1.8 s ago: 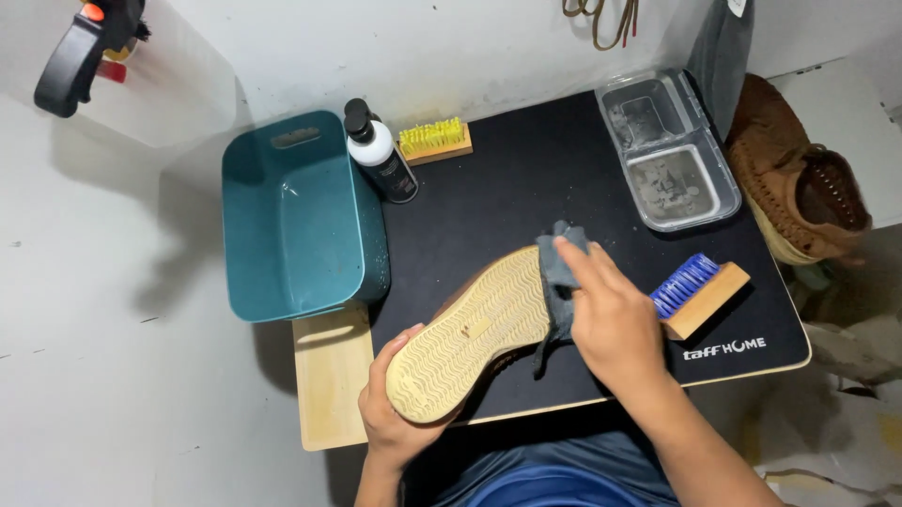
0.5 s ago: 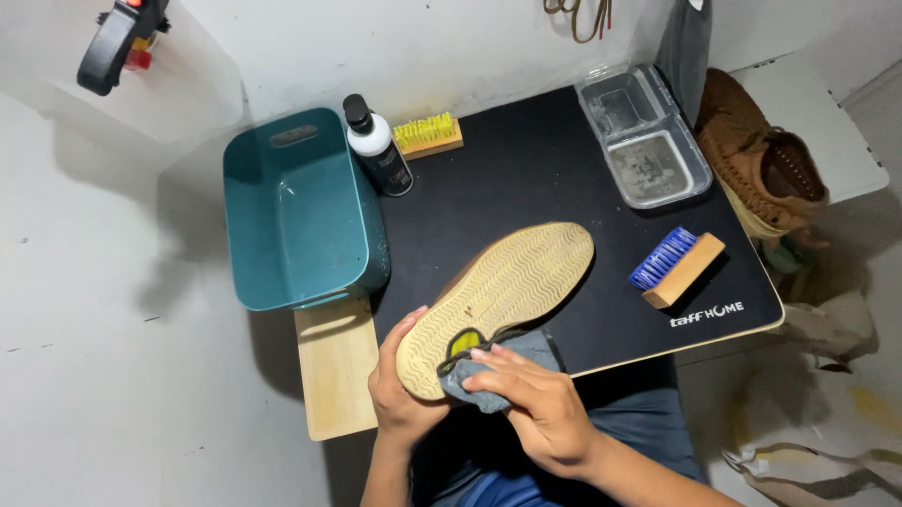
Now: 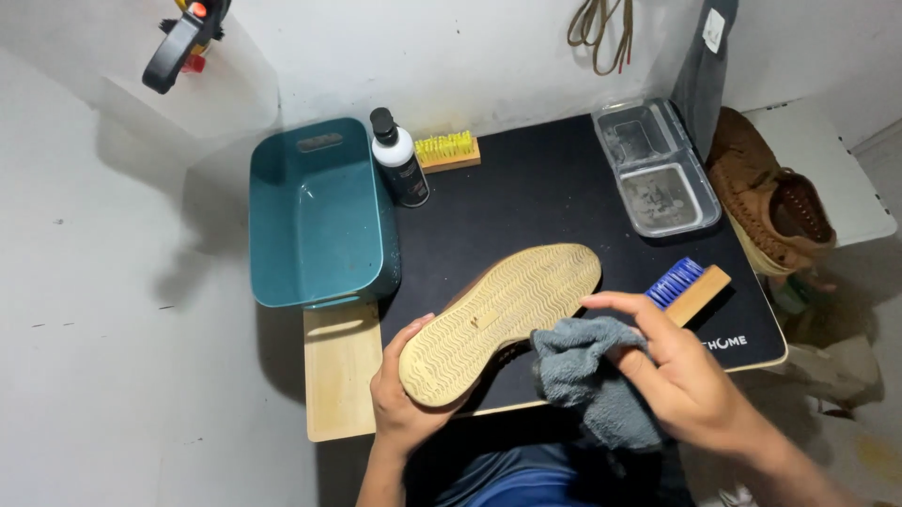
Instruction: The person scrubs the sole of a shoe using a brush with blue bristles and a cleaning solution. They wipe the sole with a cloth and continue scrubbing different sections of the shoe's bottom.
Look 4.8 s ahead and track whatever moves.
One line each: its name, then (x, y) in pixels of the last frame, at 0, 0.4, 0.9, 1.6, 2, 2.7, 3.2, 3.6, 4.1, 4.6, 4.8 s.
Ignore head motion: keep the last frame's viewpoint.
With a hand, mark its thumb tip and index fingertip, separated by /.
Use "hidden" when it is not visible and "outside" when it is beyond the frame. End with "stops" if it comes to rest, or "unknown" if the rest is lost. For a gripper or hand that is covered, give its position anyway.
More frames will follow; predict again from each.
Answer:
brown shoe with tan rubber sole: (499, 315) (495, 306) (494, 296) (501, 299) (500, 317) (507, 365) (513, 339) (516, 331) (523, 316) (526, 301) (522, 306)
gray microfiber cloth: (595, 375) (577, 185) (529, 141) stops
wooden brush with blue bristles: (688, 292) (688, 292) (688, 292) (688, 292) (681, 298) (666, 281) (662, 276) stops
left hand: (477, 382)/(417, 322) (473, 372)/(412, 315) (475, 363)/(414, 307) (477, 365)/(418, 305) (468, 384)/(410, 318) (460, 434)/(424, 342) (457, 383)/(432, 328) (464, 376)/(435, 319) (479, 359)/(437, 295) (540, 334)/(507, 288) (557, 337)/(518, 272)
right hand: (615, 341)/(581, 307) (564, 142)/(556, 146) (544, 157)/(508, 135) (681, 297)/(682, 222) (682, 340)/(691, 293) (656, 296)/(673, 278) (647, 289)/(669, 269) (651, 283)/(670, 263) (642, 288)/(674, 255) (654, 292)/(672, 246) (662, 283)/(668, 247)

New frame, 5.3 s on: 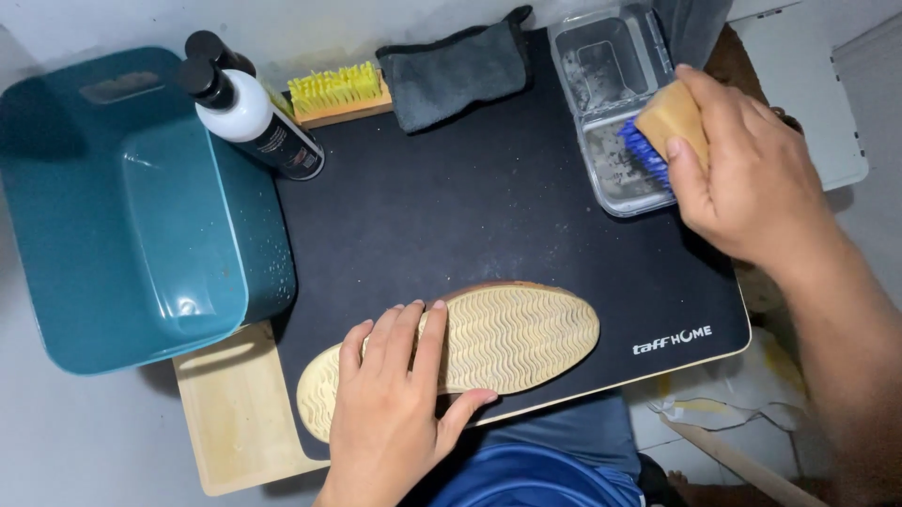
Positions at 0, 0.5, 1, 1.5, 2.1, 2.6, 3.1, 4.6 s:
wooden brush with blue bristles: (668, 134) (631, 140) (640, 138) (636, 140) (675, 121) (686, 120) (686, 127) (699, 142)
left hand: (497, 386)/(439, 311) (496, 382)/(438, 306) (498, 391)/(442, 306) (502, 392)/(441, 307) (500, 396)/(443, 307) (501, 398)/(444, 311) (505, 403)/(447, 311) (498, 413)/(450, 315)
right hand: (680, 142)/(686, 71) (636, 153)/(634, 98) (657, 147)/(647, 97) (645, 154)/(643, 103) (688, 131)/(698, 74) (692, 141)/(726, 71) (694, 157)/(730, 101) (705, 173)/(745, 121)

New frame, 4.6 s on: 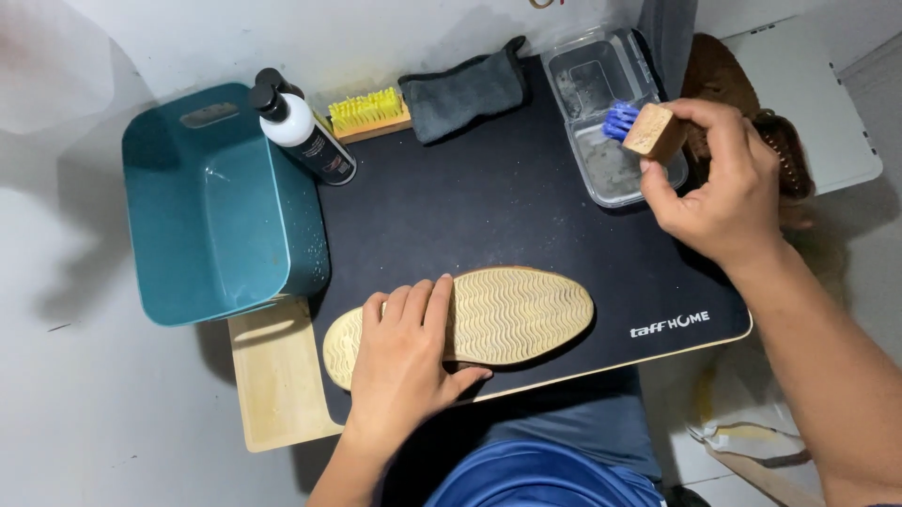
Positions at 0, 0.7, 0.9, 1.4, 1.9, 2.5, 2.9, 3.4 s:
brown shoe with tan rubber sole: (458, 323) (449, 325) (449, 323) (445, 320) stops
wooden brush with blue bristles: (647, 130) (652, 133) (659, 125) (604, 249) (549, 328) (587, 332) (563, 266) (571, 337)
left hand: (491, 375)/(446, 282) (505, 387)/(436, 280) (512, 375)/(443, 281) (525, 360)/(473, 259) (522, 352)/(472, 260) (524, 359)/(467, 268) (526, 357)/(463, 272) (520, 344)/(454, 260)
right hand: (657, 156)/(680, 109) (662, 125)/(688, 67) (684, 105)/(695, 53) (624, 230)/(614, 181) (536, 345)/(523, 294) (579, 346)/(567, 295) (551, 279)/(541, 227) (566, 351)/(547, 301)

